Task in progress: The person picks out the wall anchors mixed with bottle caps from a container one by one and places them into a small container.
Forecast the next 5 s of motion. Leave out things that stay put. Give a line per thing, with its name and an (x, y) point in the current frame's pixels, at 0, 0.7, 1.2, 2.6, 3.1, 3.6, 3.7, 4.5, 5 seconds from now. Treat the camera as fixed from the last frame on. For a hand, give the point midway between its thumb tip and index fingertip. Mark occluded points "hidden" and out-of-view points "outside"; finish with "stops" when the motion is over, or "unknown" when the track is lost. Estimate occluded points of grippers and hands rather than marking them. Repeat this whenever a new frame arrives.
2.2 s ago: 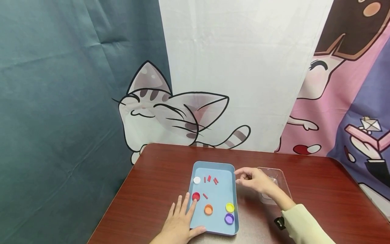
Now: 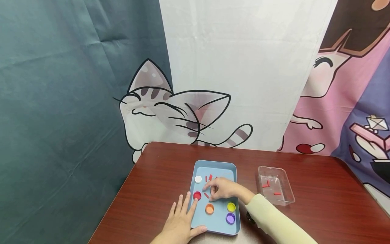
red wall anchor: (207, 195) (207, 195) (207, 195) (215, 189) (221, 184) (229, 182) (232, 182) (246, 180) (254, 179)
right hand: (206, 197) (206, 199) (206, 199) (215, 192) (222, 188) (230, 186) (232, 185) (246, 184) (255, 183)

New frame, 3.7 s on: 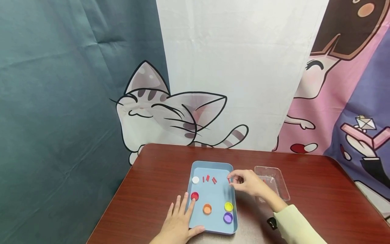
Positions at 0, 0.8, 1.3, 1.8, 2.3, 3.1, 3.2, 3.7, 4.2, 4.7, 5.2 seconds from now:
red wall anchor: (229, 181) (242, 179) (251, 178) (258, 179) (264, 178) (272, 177) (272, 177) (269, 181) (266, 186) stops
right hand: (230, 185) (243, 183) (251, 182) (258, 183) (266, 182) (274, 180) (274, 180) (276, 178) (268, 176) (256, 174) (245, 173)

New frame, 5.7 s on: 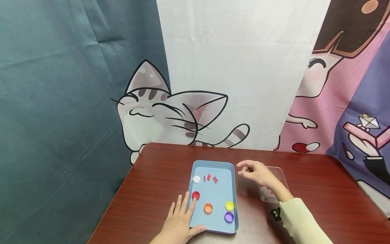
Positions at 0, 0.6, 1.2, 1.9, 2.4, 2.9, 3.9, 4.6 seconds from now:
red wall anchor: (216, 179) (216, 179) (216, 179) (216, 179) (216, 179) (217, 179) (221, 174) (230, 172)
right hand: (238, 172) (229, 174) (220, 175) (217, 179) (216, 181) (217, 182) (221, 177) (230, 175)

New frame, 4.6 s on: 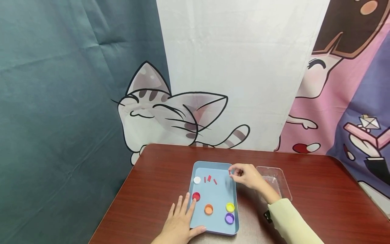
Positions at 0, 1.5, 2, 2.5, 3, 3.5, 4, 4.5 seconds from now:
red wall anchor: (230, 173) (255, 170) (264, 171) (271, 172) (276, 173) (272, 186) stops
right hand: (230, 175) (256, 174) (266, 175) (272, 176) (278, 176) (279, 176) (266, 173) (255, 171)

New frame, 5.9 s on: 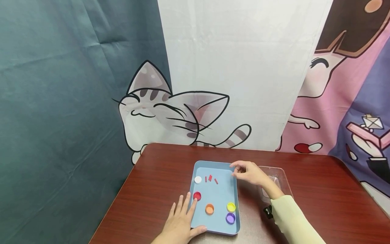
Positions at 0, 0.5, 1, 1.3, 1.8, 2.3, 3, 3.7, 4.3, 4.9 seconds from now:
red wall anchor: (216, 182) (216, 182) (216, 182) (216, 182) (216, 181) (217, 181) (217, 180) (223, 176) (230, 175) (237, 173)
right hand: (231, 173) (224, 175) (218, 178) (217, 181) (216, 183) (216, 184) (217, 181) (222, 179) (229, 177) (237, 176)

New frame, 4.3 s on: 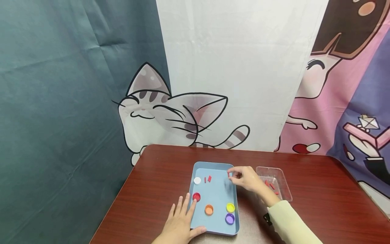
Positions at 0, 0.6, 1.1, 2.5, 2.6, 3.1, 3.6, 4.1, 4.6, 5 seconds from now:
red wall anchor: (229, 176) (235, 174) (241, 172) (263, 172) (263, 172) (265, 171) (266, 183) hidden hidden hidden
right hand: (228, 178) (236, 176) (242, 176) (263, 175) (264, 175) (265, 174) (261, 171) (249, 169) (239, 169) (234, 170)

